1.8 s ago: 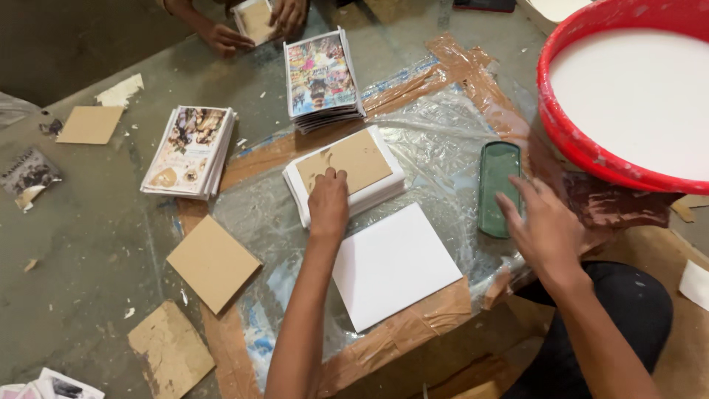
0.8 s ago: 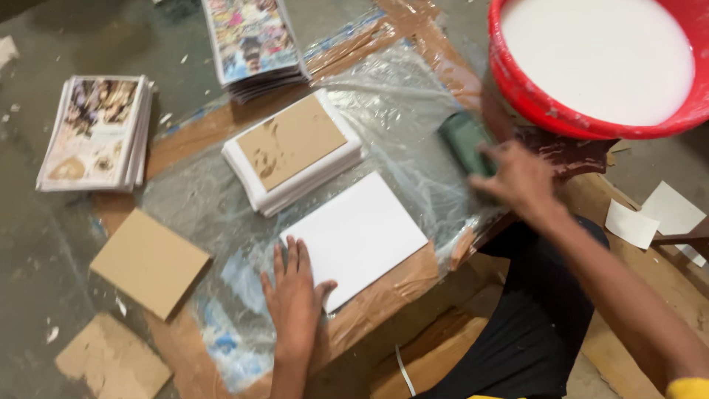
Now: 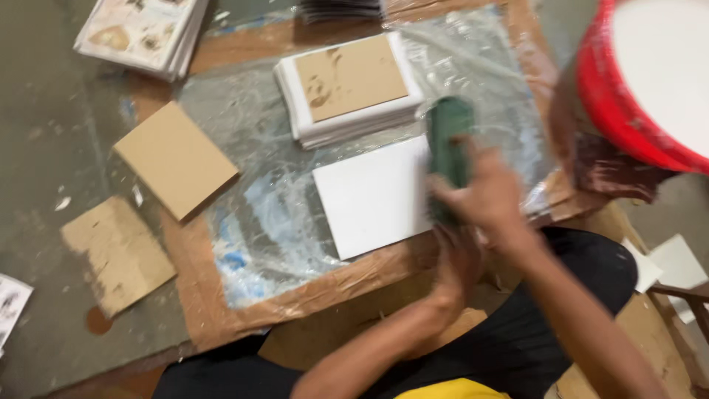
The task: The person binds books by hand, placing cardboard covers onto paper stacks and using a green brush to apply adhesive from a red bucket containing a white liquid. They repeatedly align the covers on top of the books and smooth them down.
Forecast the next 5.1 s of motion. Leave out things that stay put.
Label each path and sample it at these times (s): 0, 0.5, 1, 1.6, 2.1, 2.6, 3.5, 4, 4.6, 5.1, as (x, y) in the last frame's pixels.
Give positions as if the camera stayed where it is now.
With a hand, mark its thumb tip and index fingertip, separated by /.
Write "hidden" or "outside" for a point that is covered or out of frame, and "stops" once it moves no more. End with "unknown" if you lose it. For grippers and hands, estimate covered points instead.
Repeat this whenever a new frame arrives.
green brush: (450, 158) (481, 126) (544, 151) stops
brown cardboard piece: (176, 161) (176, 161) (190, 154) (409, 196) (411, 198) (418, 201) (418, 201) (418, 201) (413, 193) (382, 81)
white paper sheet: (379, 197) (379, 197) (379, 197) (379, 197) (379, 197) (379, 197) (411, 204) (406, 202) (411, 197) (381, 86)
left hand: (478, 257)/(464, 225) (384, 258)/(381, 240) (238, 155)/(217, 167) (369, 256)/(384, 220) (373, 264)/(387, 229) (363, 212)/(332, 181) (347, 188)/(340, 182) (347, 195)/(339, 189) (379, 230)/(345, 178) (345, 103)/(317, 63)
right hand: (435, 185)/(460, 143) (461, 161)/(482, 123) (470, 198)/(480, 156) (457, 213)/(453, 186) (458, 221)/(459, 198) (418, 223)/(411, 191) (405, 223)/(408, 192) (403, 222)/(406, 191) (407, 219)/(412, 188) (549, 232)/(548, 204)

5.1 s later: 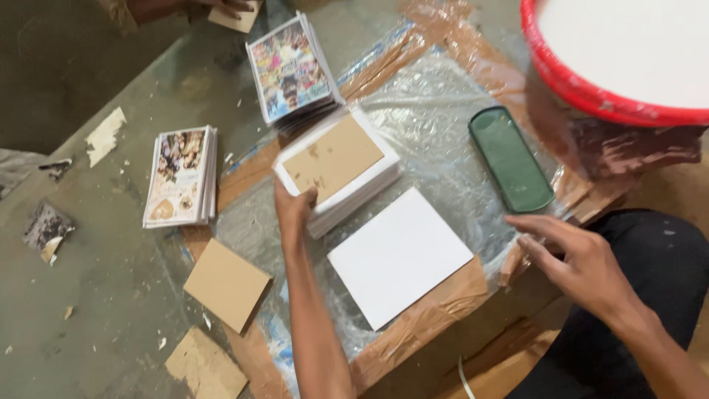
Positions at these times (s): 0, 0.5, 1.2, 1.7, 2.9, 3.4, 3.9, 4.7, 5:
green brush: (511, 160) (511, 160) (700, 45) (474, 130) (496, 146) (481, 197) (324, 291) (490, 163) (490, 163)
brown cardboard piece: (227, 285) (227, 285) (227, 285) (227, 285) (227, 285) (227, 285) (227, 285) (180, 268) (378, 252)
left hand: (310, 186)/(279, 163) (315, 197)/(256, 187) (382, 311)/(344, 259) (377, 308)/(341, 256) (366, 312)/(329, 261) (385, 300)/(350, 265) (462, 293)/(455, 261) (214, 290)/(206, 286) (363, 309)/(371, 277)
right hand: (519, 247)/(510, 220) (500, 203)/(509, 172) (672, 64)/(707, 19) (468, 176)/(473, 129) (480, 160)/(490, 119) (463, 220)/(470, 179) (326, 316)/(324, 263) (428, 264)/(416, 233) (434, 248)/(427, 232)

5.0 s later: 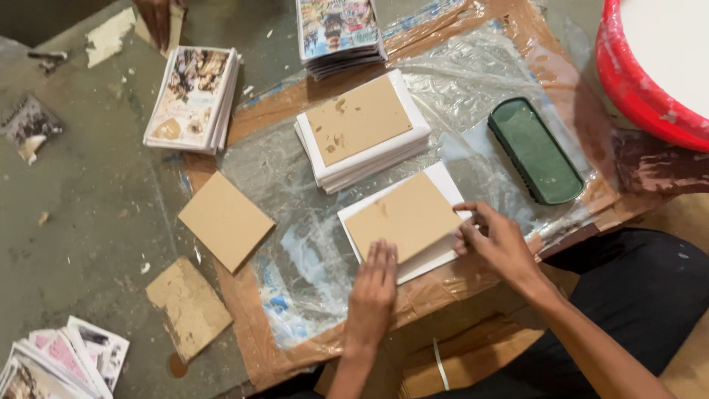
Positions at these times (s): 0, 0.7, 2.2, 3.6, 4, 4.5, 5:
left hand: (377, 275)/(391, 243) (394, 278)/(400, 248) (371, 257)/(353, 239) (377, 283)/(380, 266) (375, 282)/(376, 271) (383, 283)/(379, 278) (383, 279)/(377, 281)
right hand: (462, 224)/(455, 208) (461, 235)/(465, 216) (417, 243)/(411, 216) stops

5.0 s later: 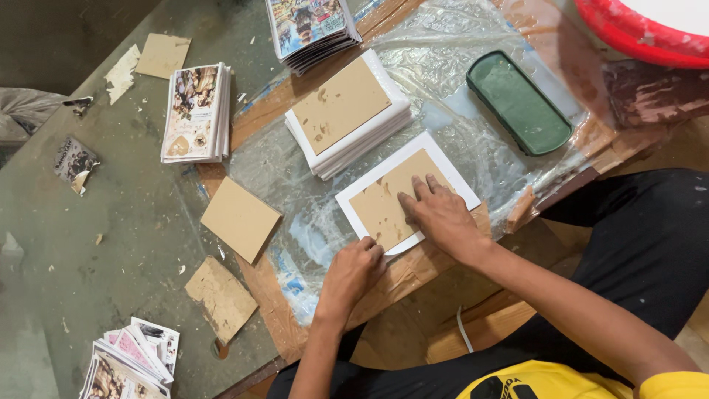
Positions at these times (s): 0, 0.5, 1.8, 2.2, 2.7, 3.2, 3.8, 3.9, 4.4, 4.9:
green brush: (518, 103) (518, 103) (518, 103) (518, 103) (518, 103) (518, 103) (501, 99) (476, 115) (500, 134) (352, 221)
brown cardboard piece: (403, 199) (403, 199) (403, 199) (403, 199) (396, 199) (337, 108) (344, 101) stops
white paper sheet: (407, 198) (406, 197) (409, 198) (407, 199) (400, 198) (341, 110) (348, 103) stops
left hand: (381, 256)/(375, 258) (375, 261)/(376, 257) (358, 208)/(341, 200) (341, 195)/(335, 196) (380, 228)/(343, 200) (312, 135)/(289, 106) (380, 253)/(344, 198) (380, 251)/(344, 197) (419, 235)/(409, 203) (453, 260)/(444, 235)
right hand: (412, 218)/(403, 193) (412, 216)/(402, 192) (413, 215)/(404, 192) (411, 216)/(403, 193) (406, 211)/(399, 189) (485, 190)/(476, 166) (491, 139)/(512, 96) (463, 154)/(481, 95) (480, 168)/(487, 111) (360, 252)/(345, 199)

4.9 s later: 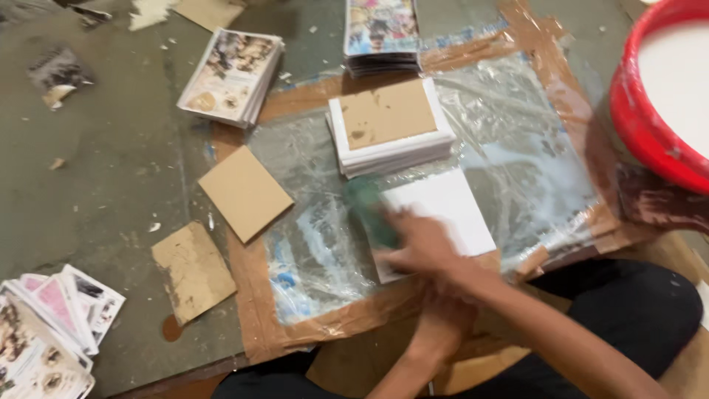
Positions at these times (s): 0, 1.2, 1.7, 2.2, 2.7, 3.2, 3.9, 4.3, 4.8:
green brush: (377, 222) (564, 167) (564, 167) (564, 167) (564, 167) (564, 167) (564, 167) (440, 197) (462, 190)
brown cardboard piece: (245, 193) (423, 221) (425, 219) (430, 220) (430, 220) (433, 211) (391, 110) stops
white paper sheet: (430, 224) (430, 224) (430, 224) (430, 224) (435, 221) (436, 213) (394, 113) stops
left hand: (461, 287)/(461, 261) (389, 273)/(408, 237) (410, 260)/(409, 235) (395, 220)/(371, 196) (381, 211)/(373, 208) (409, 239)/(379, 194) (381, 225)/(340, 178) (397, 271)/(376, 214) (486, 262)/(478, 232)
right hand: (375, 254)/(377, 198) (470, 229)/(478, 198) (473, 230)/(475, 209) (439, 239)/(438, 214) (437, 236)/(436, 212) (455, 232)/(451, 209) (544, 196)/(577, 166) (435, 233)/(445, 182) (445, 218)/(469, 167)

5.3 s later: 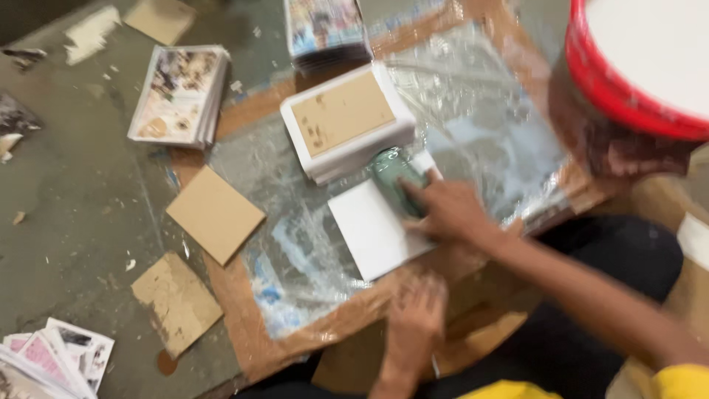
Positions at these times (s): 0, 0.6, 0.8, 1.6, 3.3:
green brush: (403, 191) (511, 147) stops
brown cardboard piece: (215, 214) (207, 200) (206, 201) (395, 203) (447, 185)
left hand: (439, 303)/(440, 275) (257, 199)/(236, 211) (240, 196)/(227, 211) (381, 256)/(382, 229) unknown
right hand: (405, 226)/(399, 179) (487, 183)/(483, 156) (473, 197)/(467, 170) (440, 211)/(436, 187) (459, 216)/(461, 195)

